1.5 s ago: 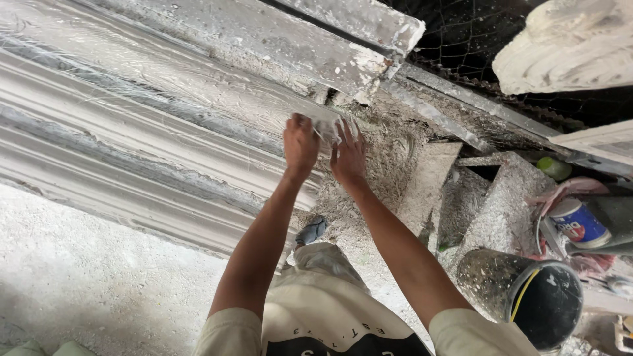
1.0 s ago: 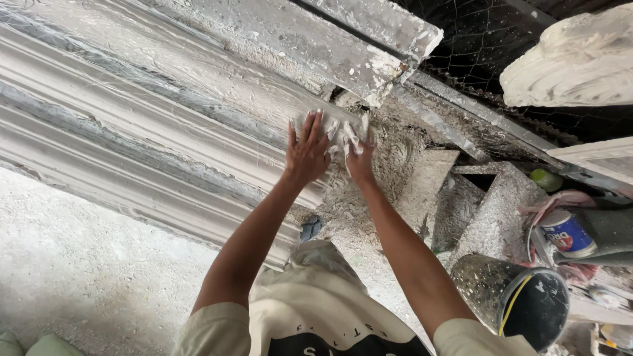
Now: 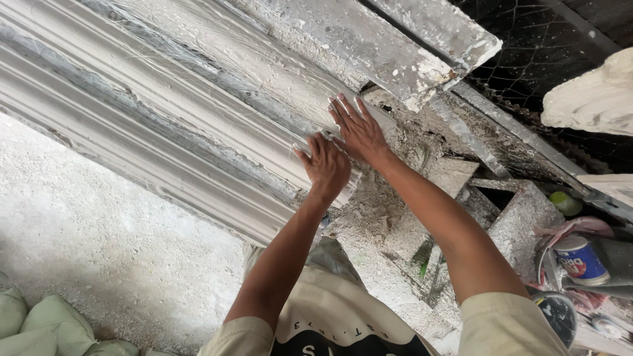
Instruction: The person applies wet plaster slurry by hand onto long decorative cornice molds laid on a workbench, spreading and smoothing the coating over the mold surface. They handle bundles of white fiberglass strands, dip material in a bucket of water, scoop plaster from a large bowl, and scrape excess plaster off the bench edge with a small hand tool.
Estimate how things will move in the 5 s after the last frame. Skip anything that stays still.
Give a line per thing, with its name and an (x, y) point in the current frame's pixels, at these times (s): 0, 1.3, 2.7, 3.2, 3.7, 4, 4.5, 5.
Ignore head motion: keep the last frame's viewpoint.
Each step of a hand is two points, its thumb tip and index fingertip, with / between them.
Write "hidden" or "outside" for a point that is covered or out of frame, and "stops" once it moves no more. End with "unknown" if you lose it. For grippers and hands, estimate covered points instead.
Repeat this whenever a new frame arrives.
left hand: (340, 148)/(326, 130) (262, 107)/(251, 91) (217, 79)/(205, 66) (147, 28)/(133, 10) outside outside outside outside
right hand: (325, 136)/(323, 99) (254, 83)/(242, 48) (233, 75)/(215, 44) (137, 14)/outside outside outside outside outside

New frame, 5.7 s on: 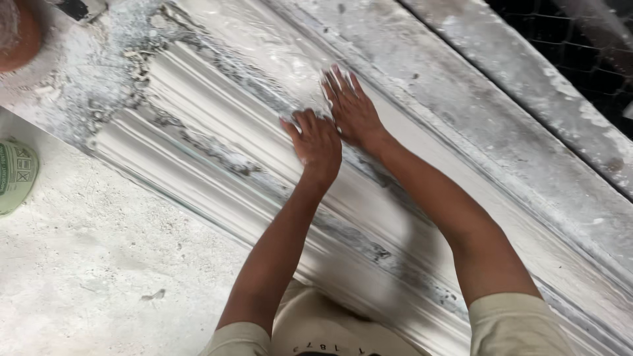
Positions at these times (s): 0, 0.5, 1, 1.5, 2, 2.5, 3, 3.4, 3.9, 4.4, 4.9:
left hand: (326, 139)/(315, 123) (235, 43)/(235, 43) (258, 94)/(253, 83) outside (223, 20)/outside (352, 131)/(348, 110) (388, 253)/(379, 242) outside/(455, 354) outside outside outside
right hand: (326, 121)/(323, 83) (253, 52)/(251, 9) (281, 85)/(277, 49) (209, 16)/outside (246, 34)/(264, 2) (366, 122)/(387, 100) (461, 179)/(478, 157) (540, 231)/(555, 211) (630, 306)/outside outside outside

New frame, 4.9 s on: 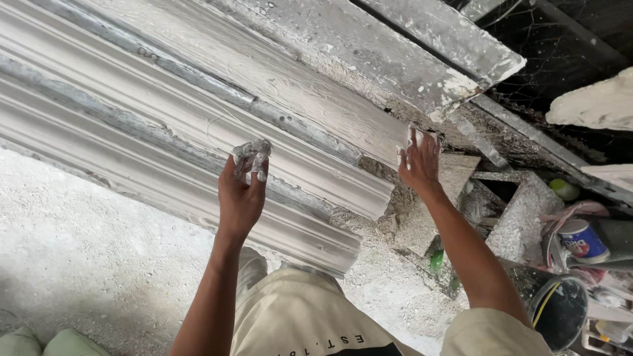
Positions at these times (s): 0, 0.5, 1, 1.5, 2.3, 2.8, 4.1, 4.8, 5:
left hand: (262, 161)/(262, 146) (227, 161)/(227, 146) (66, 135)/(64, 120) outside outside outside outside outside outside
right hand: (401, 151)/(414, 127) (359, 145)/(357, 117) (228, 72)/(217, 34) outside outside outside outside outside outside

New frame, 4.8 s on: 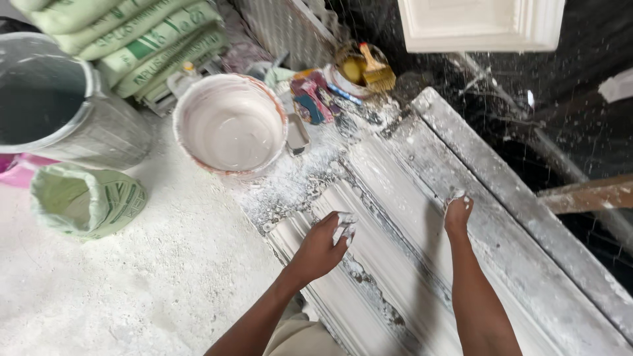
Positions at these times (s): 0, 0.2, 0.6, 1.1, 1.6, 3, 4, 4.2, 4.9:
left hand: (347, 232)/(350, 220) (342, 252)/(342, 241) (315, 300)/(321, 290) (200, 313)/(208, 297) (138, 287)/(146, 262) (155, 267)/(151, 250) (437, 343)/(439, 326) (443, 338)/(445, 325) (492, 355)/(498, 347)
right hand: (459, 180)/(452, 186) (426, 189)/(418, 185) (323, 289)/(312, 284) (244, 272)/(245, 256) (189, 269)/(189, 251) (233, 235)/(241, 219) (603, 339)/(577, 331) (606, 345)/(582, 339) outside

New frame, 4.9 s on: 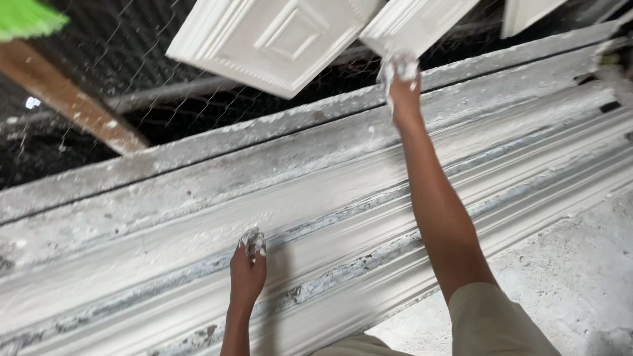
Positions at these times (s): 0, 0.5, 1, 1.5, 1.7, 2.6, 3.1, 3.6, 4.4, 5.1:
short thin metal wire: hidden hidden hidden hidden hidden (80, 305) outside (7, 311) hidden hidden
left hand: (258, 250)/(259, 239) (275, 236)/(276, 226) (282, 241)/(282, 235) (286, 241)/(285, 229) (278, 245)/(273, 231) (75, 337)/(67, 320) outside outside outside outside
right hand: (390, 63)/(398, 55) outside outside outside (378, 61)/(406, 39) (95, 303)/(96, 305) (7, 305)/(1, 299) (28, 320)/(36, 298) (23, 281)/(50, 261) (30, 295)/(39, 284)

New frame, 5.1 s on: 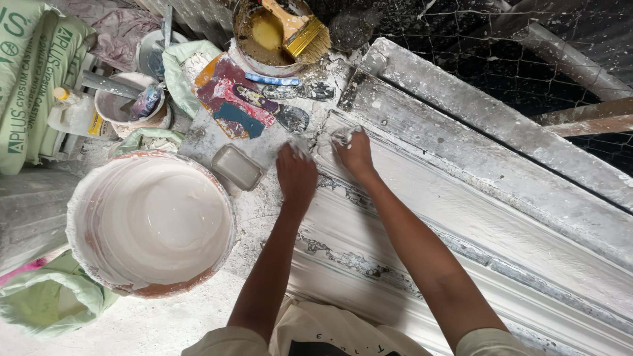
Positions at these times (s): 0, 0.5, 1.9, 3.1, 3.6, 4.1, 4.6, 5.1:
left hand: (310, 153)/(301, 139) (323, 174)/(312, 165) (356, 177)/(353, 161) (361, 177)/(357, 169) (336, 147)/(331, 134) (335, 145)/(333, 128) (304, 215)/(292, 193) (358, 252)/(349, 231)
right hand: (330, 140)/(338, 134) (331, 143)/(341, 139) (371, 147)/(369, 139) (387, 187)/(393, 160) (342, 154)/(356, 148) (395, 180)/(401, 164) (332, 149)/(345, 151) (458, 224)/(467, 197)

